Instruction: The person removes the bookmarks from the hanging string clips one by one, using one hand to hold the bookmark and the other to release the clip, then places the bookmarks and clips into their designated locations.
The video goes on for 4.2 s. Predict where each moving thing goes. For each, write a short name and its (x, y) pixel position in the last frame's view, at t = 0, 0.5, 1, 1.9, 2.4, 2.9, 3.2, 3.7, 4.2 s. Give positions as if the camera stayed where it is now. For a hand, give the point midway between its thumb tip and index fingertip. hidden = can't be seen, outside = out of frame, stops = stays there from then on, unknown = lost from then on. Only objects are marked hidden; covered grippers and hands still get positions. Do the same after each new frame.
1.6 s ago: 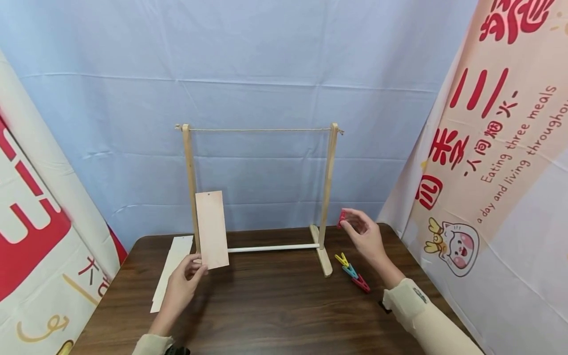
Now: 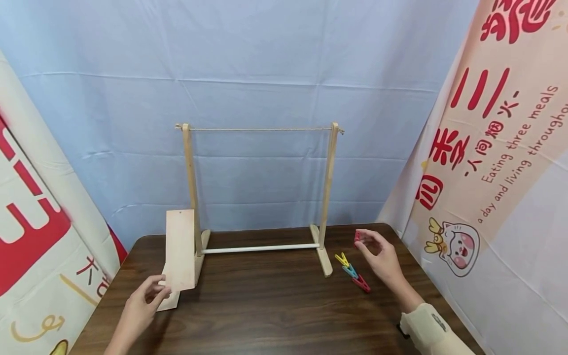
light wooden bookmark: (180, 249) (174, 259) (167, 266) (162, 275) (162, 278) (162, 282) (162, 285) (164, 288) (166, 288)
red plastic clothespin: (359, 237) (360, 243) (361, 250) (363, 263) (363, 274) (368, 283) (369, 285) stops
left hand: (177, 284) (170, 292) (163, 298) (155, 305) (155, 306) (153, 309) (153, 311) stops
right hand: (363, 237) (365, 243) (366, 250) (367, 263) (368, 272) (373, 282) (373, 284) stops

